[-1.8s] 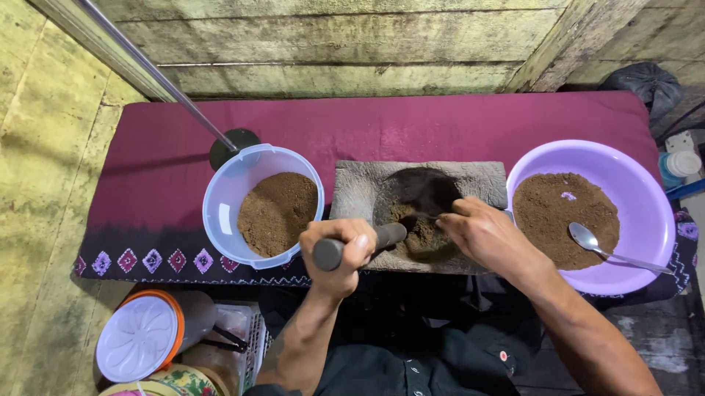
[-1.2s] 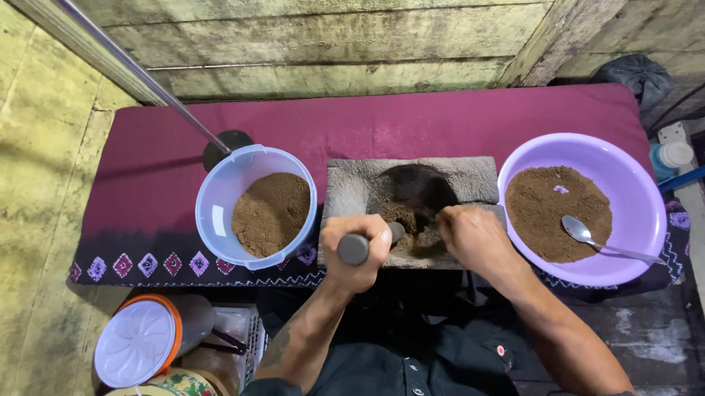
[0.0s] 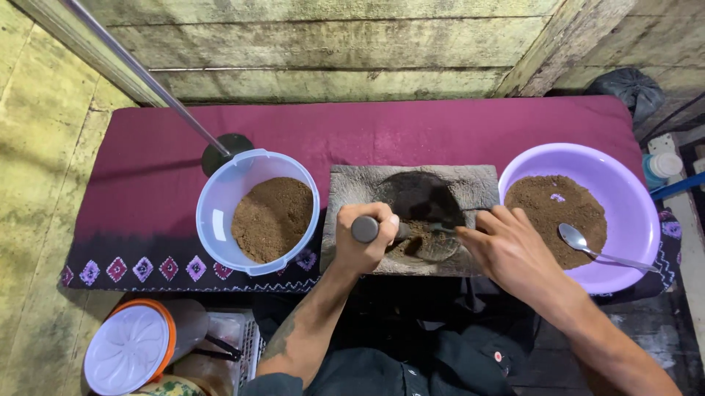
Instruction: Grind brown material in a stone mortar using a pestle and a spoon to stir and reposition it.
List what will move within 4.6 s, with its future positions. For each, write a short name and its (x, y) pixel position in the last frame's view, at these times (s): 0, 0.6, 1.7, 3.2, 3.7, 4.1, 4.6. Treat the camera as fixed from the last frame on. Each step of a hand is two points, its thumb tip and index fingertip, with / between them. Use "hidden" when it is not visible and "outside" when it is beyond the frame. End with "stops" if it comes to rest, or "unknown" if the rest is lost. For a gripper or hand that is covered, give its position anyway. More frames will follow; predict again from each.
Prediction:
dark cylindrical pestle: (379, 230) (360, 233) (386, 215) (404, 258) (404, 275) (407, 267) (461, 243)
small metal stirring spoon: (452, 231) (425, 221) (455, 236) (413, 217) (406, 211) (402, 207) (381, 241)
left hand: (395, 215)/(383, 241) (368, 223)/(350, 256) (401, 196)/(389, 223) (438, 265)/(425, 236) (422, 288)/(420, 214) (402, 267)/(408, 209) (373, 208)/(386, 180)
right hand: (463, 243)/(463, 243) (428, 231)/(435, 235) (468, 249)/(469, 250) (415, 221)/(410, 215) (397, 293)/(394, 247) (390, 299)/(393, 258) (501, 227)/(493, 249)

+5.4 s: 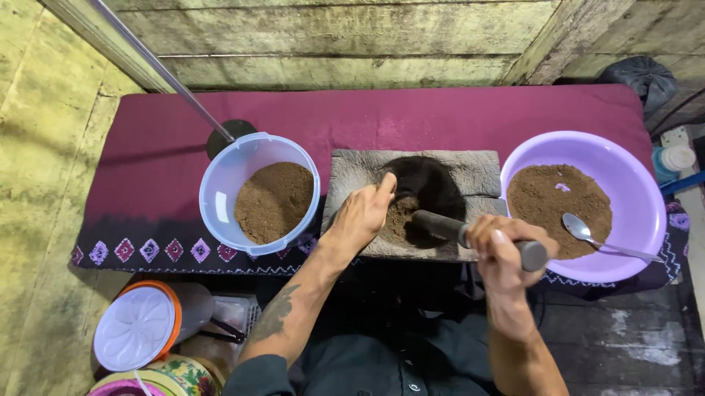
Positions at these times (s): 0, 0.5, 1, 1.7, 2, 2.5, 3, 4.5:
dark cylindrical pestle: (469, 235) (441, 228) (485, 242) (475, 234) (438, 235) (462, 238) (432, 221) (442, 222)
small metal stirring spoon: (391, 201) (378, 213) (388, 201) (382, 206) (379, 208) (390, 201) (370, 200) (380, 190)
left hand: (391, 196)/(395, 188) (371, 214)/(368, 217) (375, 203)/(371, 210) (379, 202)/(376, 212) (362, 205)/(362, 214) (374, 205)/(374, 215) (349, 200)/(348, 208) (363, 191)/(364, 199)
right hand: (492, 233)/(492, 257) (448, 229)/(453, 251) (515, 254)/(519, 279) (500, 230)/(506, 255) (446, 237)/(455, 259) (475, 243)/(481, 269) (426, 215)/(435, 241) (449, 214)/(456, 242)

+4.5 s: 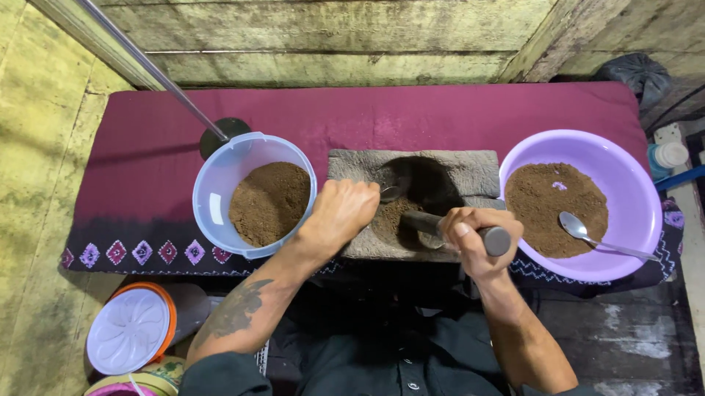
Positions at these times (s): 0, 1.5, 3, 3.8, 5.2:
dark cylindrical pestle: (446, 229) (443, 226) (436, 259) (475, 233) (423, 227)
small metal stirring spoon: (381, 192) (375, 205) (374, 197) (367, 201) (369, 204)
left hand: (364, 194)/(365, 202) (357, 198)/(355, 207) (361, 202)/(352, 211) (361, 207)/(351, 216) (360, 210)/(350, 217)
right hand: (453, 222)/(459, 249) (450, 221)/(456, 245) (442, 274)/(463, 296) (481, 240)/(482, 262) (416, 226)/(427, 252)

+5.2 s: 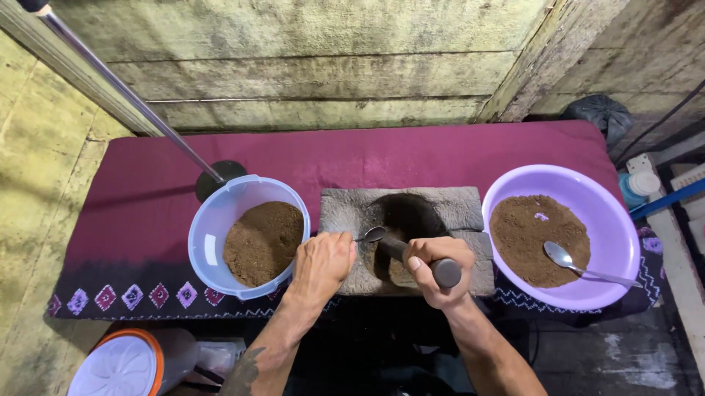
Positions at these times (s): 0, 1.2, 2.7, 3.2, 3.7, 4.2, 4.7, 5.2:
dark cylindrical pestle: (414, 257) (451, 261) (448, 279) (448, 287) (420, 272) (484, 283) (432, 274) (450, 259)
small metal stirring spoon: (362, 238) (361, 233) (373, 248) (371, 246) (368, 245) (370, 236) (372, 229) (369, 245)
left hand: (354, 243)/(344, 251) (353, 240)/(347, 245) (357, 251)/(357, 259) (374, 239)/(371, 248) (354, 242)/(352, 253) (372, 240)/(357, 257) (364, 237)/(361, 247) (354, 240)/(352, 255)
right hand: (407, 257)/(419, 282) (465, 270)/(478, 289) (474, 292)/(484, 307) (465, 300)/(477, 321) (418, 276)/(432, 298) (510, 315)/(516, 330) (441, 277)/(444, 298) (475, 253)/(474, 273)

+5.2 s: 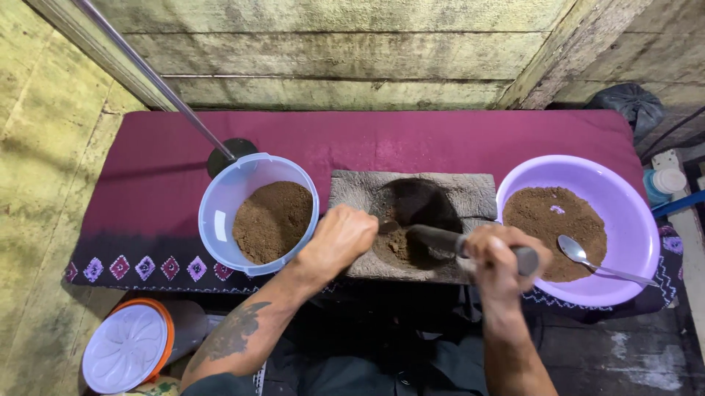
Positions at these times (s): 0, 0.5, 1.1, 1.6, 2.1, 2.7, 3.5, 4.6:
dark cylindrical pestle: (465, 246) (488, 259) (461, 258) (435, 267) (454, 276) (477, 269) (474, 268) (427, 259)
small metal stirring spoon: (380, 229) hidden hidden (389, 217) (395, 220) (401, 222) (404, 225) (383, 211)
left hand: (366, 223)/(363, 239) (387, 230)/(381, 242) (379, 234)/(373, 248) (373, 214)/(369, 227) (390, 228)/(386, 236) (390, 217)/(385, 226) (385, 221)/(383, 232) (370, 212)/(367, 226)
right hand: (491, 241)/(488, 262) (523, 268)/(527, 286) (476, 263)/(479, 285) (434, 277)/(444, 297) (467, 302)/(481, 315) (497, 286)/(499, 311) (491, 290)/(504, 306) (418, 273)/(432, 293)

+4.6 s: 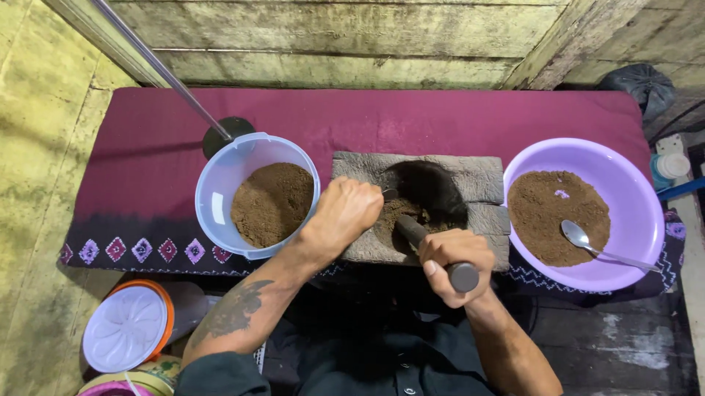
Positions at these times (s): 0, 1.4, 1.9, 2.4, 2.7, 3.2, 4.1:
dark cylindrical pestle: (431, 246) (451, 235) (479, 253) (451, 258) (432, 256) (448, 254) (484, 255)
small metal stirring spoon: (384, 195) (384, 198) (394, 223) (394, 206) hidden hidden hidden
left hand: (371, 196)/(367, 210) (370, 193)/(365, 205) (373, 216)/(368, 226) (378, 204)/(373, 218) (378, 206)/(371, 221) (382, 207)/(375, 219) (390, 211)/(384, 224)
right hand: (422, 260)/(435, 281) (456, 239)/(464, 264) (501, 269)/(513, 291) (459, 269)/(469, 290) (429, 272)/(443, 291) (467, 269)/(478, 289) (507, 274)/(518, 294)

